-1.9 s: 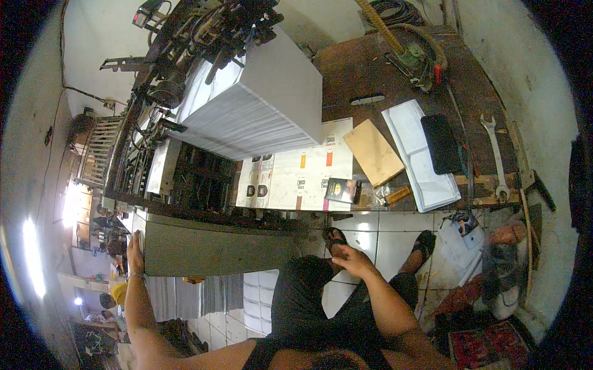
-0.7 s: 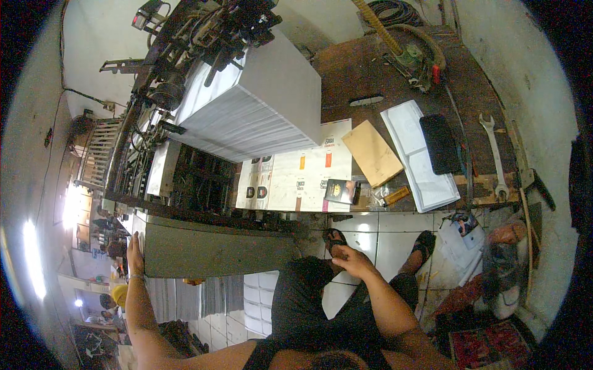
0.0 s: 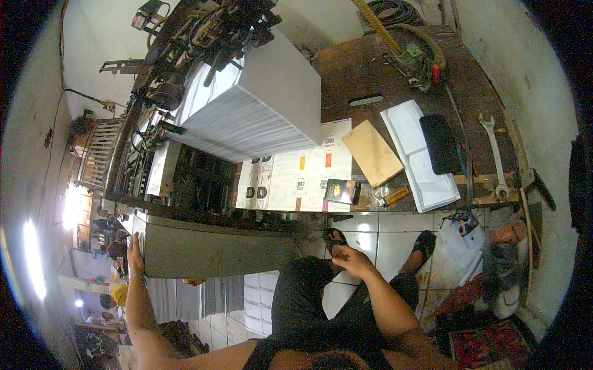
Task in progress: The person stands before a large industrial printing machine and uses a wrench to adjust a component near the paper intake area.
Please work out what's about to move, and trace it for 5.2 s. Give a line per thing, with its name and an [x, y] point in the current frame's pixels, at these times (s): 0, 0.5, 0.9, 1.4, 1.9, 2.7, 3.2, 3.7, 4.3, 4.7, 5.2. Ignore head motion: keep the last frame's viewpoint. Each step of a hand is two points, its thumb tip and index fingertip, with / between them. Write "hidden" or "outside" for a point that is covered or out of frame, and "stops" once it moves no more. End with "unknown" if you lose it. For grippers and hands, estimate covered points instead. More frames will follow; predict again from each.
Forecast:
right hand: [333, 262]/[339, 248] [333, 262]/[339, 247] [332, 262]/[338, 247] [333, 261]/[339, 247] [333, 262]/[340, 247] [333, 262]/[339, 248] [333, 262]/[339, 247] [333, 262]/[339, 247] [357, 261]/[365, 250] [383, 276]/[388, 257] [394, 276]/[406, 262]

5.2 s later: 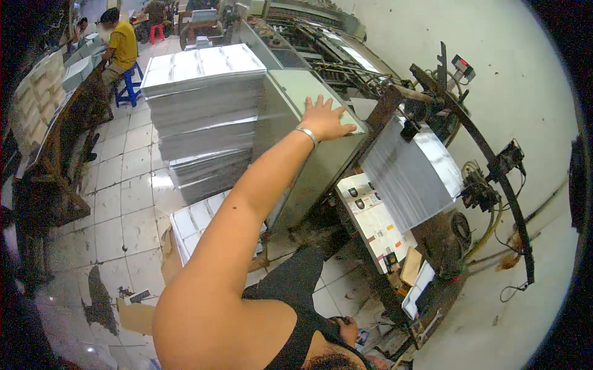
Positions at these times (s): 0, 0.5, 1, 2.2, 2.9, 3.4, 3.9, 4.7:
right hand: [337, 320]/[345, 319] [337, 320]/[347, 319] [337, 319]/[346, 317] [337, 321]/[345, 319] [373, 183]/[371, 133] [352, 256]/[314, 157] [420, 242]/[386, 177] [330, 326]/[340, 324]

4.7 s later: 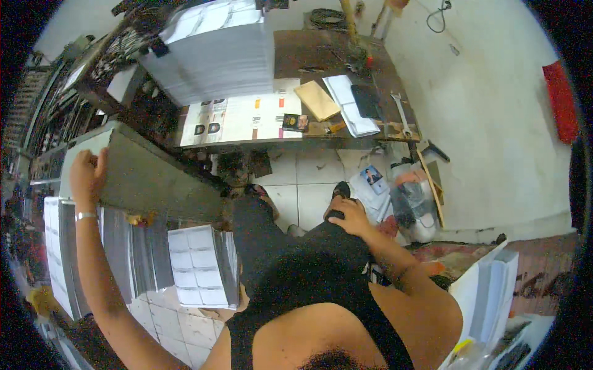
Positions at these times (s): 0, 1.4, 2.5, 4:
left hand: [103, 149]/[91, 165] [104, 150]/[97, 162] [105, 149]/[100, 160] [75, 165]/[73, 166]

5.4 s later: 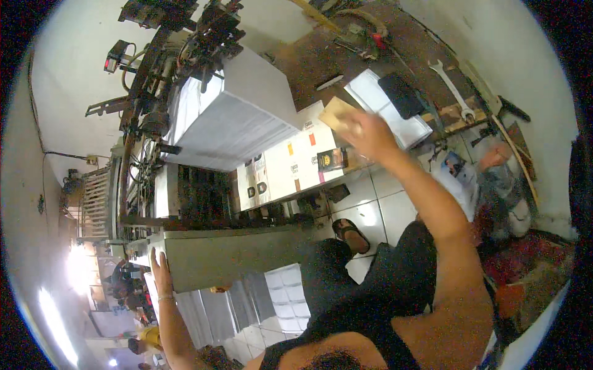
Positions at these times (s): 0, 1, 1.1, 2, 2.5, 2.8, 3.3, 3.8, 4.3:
left hand: [161, 254]/[153, 248] [160, 264]/[153, 256] [159, 264]/[153, 256] [164, 254]/[152, 247] [164, 247]/[156, 238] [163, 255]/[156, 247] [158, 268]/[156, 259] [156, 263]/[156, 257] unknown
right hand: [338, 133]/[340, 115] [241, 34]/[245, 30] [243, 32]/[247, 27] [397, 255]/[404, 233] [404, 247]/[407, 230] [401, 246]/[406, 232] [410, 159]/[413, 146] [408, 114]/[414, 91] [455, 100]/[464, 88]

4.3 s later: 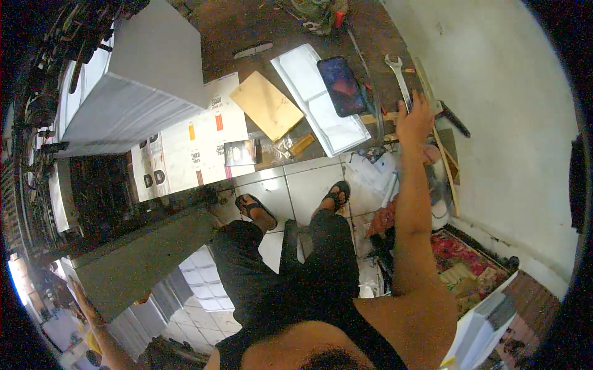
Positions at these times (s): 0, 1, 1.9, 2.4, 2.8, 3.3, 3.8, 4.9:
silver open-ended wrench: [404, 91] [419, 79] [254, 175] [130, 201] [108, 208] [118, 215] [111, 220] [206, 161]
right hand: [402, 102]/[416, 93] [421, 97]/[426, 92] [267, 189]/[268, 168] [133, 195]/[139, 190] [113, 212]/[119, 206] [123, 220]/[133, 214] [118, 220]/[124, 214] [218, 179]/[221, 154]

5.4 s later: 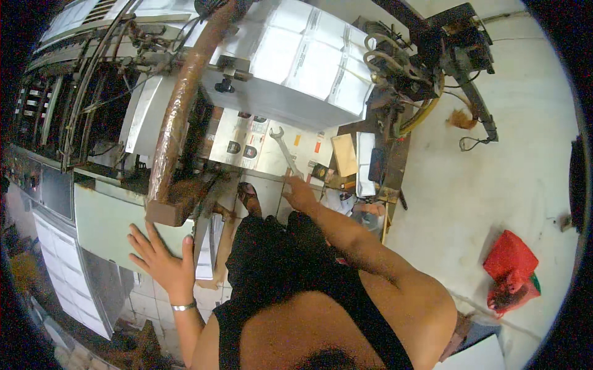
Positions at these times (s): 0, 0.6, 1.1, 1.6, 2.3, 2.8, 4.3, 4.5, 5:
right hand: [283, 195]/[286, 177] [299, 200]/[303, 188] [301, 203]/[302, 190] [288, 188]/[287, 175] [272, 165]/[273, 156] [279, 177]/[276, 166] [276, 177]/[278, 166] stops

